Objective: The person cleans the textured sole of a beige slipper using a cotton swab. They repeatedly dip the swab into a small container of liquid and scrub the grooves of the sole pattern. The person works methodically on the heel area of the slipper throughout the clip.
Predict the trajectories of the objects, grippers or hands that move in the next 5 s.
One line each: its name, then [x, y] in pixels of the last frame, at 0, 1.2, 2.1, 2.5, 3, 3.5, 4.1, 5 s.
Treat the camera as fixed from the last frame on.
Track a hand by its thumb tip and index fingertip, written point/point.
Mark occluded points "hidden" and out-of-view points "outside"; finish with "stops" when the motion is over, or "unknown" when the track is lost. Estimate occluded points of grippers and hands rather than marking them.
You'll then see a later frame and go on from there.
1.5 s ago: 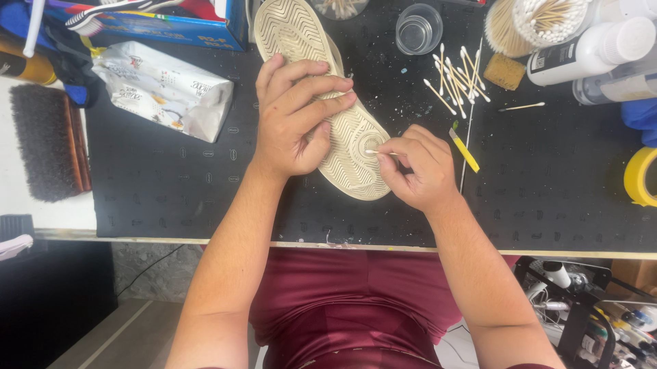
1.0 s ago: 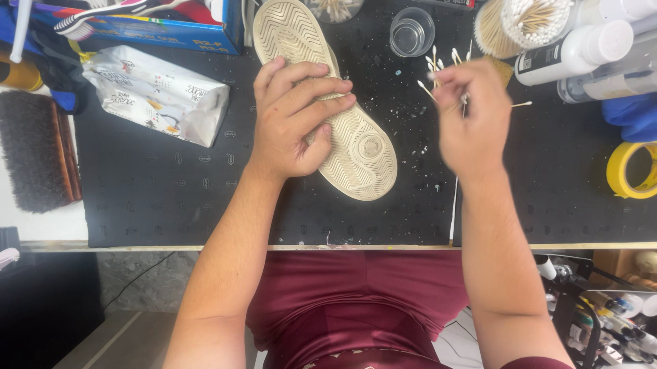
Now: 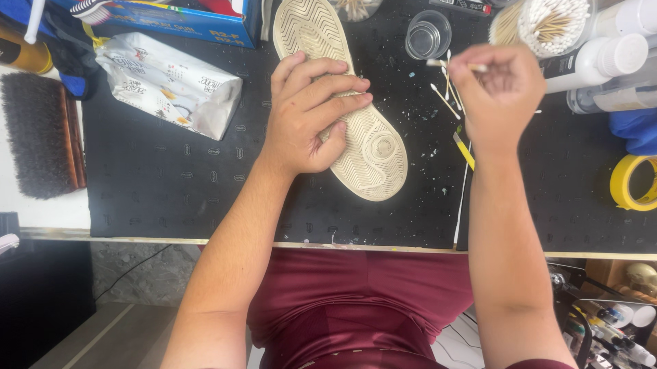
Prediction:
wooden cotton swab: [456, 65] [400, 145] [399, 144] [402, 144] [394, 142] [404, 140] [400, 148] [397, 154]
right hand: [456, 66]/[475, 62] [396, 146]/[397, 139] [396, 143]/[398, 138] [399, 143]/[399, 138] [395, 144]/[395, 138] [397, 142]/[397, 134] [391, 146]/[393, 138] [391, 149]/[392, 143]

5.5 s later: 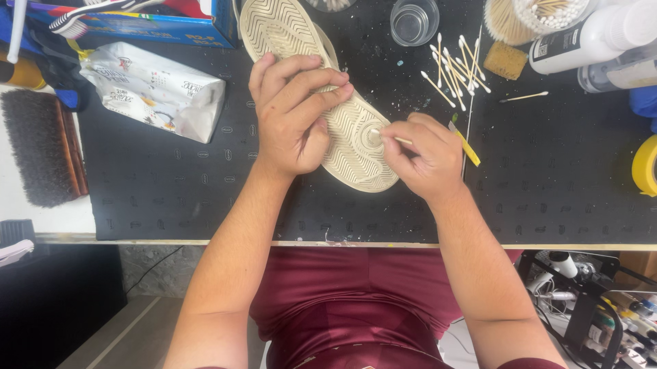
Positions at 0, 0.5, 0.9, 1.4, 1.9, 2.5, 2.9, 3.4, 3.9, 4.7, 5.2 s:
wooden cotton swab: [395, 137] [394, 134] [395, 136] [392, 132] [391, 148] [389, 144] [390, 144] [391, 144] [445, 85] [422, 94] [397, 134]
right hand: [387, 136]/[387, 131] [386, 137]/[385, 131] [384, 135]/[386, 129] [382, 136]/[382, 130] [383, 143]/[382, 138] [383, 144]/[380, 138] [382, 144]/[381, 137] [381, 144]/[381, 138] [435, 90]/[436, 92] [421, 94]/[418, 91] [382, 138]/[387, 133]

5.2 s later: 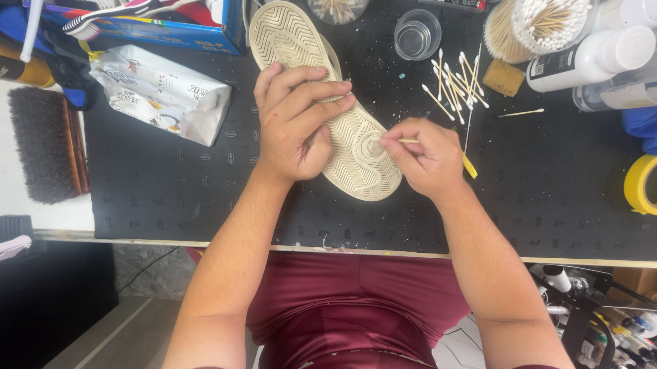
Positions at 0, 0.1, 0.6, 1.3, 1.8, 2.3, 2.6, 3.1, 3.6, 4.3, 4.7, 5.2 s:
wooden cotton swab: [399, 141] [399, 143] [396, 148] [401, 143] [400, 141] [395, 154] [396, 153] [400, 149] [400, 149] [394, 157] [397, 147] [394, 159]
right hand: [384, 145]/[389, 140] [384, 144]/[390, 140] [382, 149]/[391, 146] [383, 142]/[395, 143] [382, 137]/[392, 139] [379, 150]/[391, 149] [379, 150]/[391, 149] [382, 150]/[392, 151] [379, 152]/[392, 152] stops

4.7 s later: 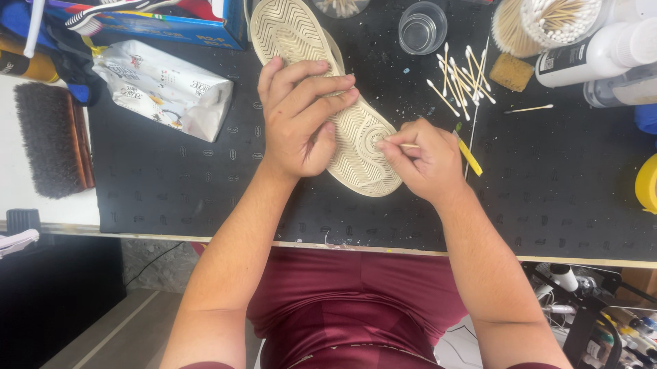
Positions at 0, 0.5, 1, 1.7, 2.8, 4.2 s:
right hand: [380, 149]/[393, 147] [378, 153]/[393, 152] [379, 140]/[394, 142] [385, 138]/[400, 143] [379, 140]/[394, 145] outside

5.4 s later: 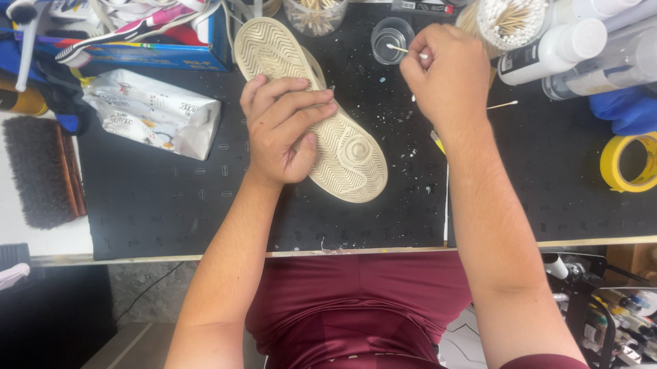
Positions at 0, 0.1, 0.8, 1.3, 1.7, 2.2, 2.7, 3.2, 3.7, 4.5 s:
wooden cotton swab: [408, 51] [404, 51] [411, 117] [403, 123] [395, 127] [395, 128] [393, 117] [394, 126] [393, 117] [392, 128]
left hand: [315, 136]/[331, 110] [315, 136]/[331, 111] [317, 132]/[333, 106] [325, 122]/[336, 93] stops
right hand: [416, 58]/[418, 57] [412, 54]/[414, 51] [415, 126]/[428, 121] [399, 124]/[401, 122] [391, 130]/[391, 127] [386, 131]/[390, 126] [381, 120]/[389, 118] [386, 128]/[390, 125] [381, 119]/[387, 116] [382, 130]/[386, 125]

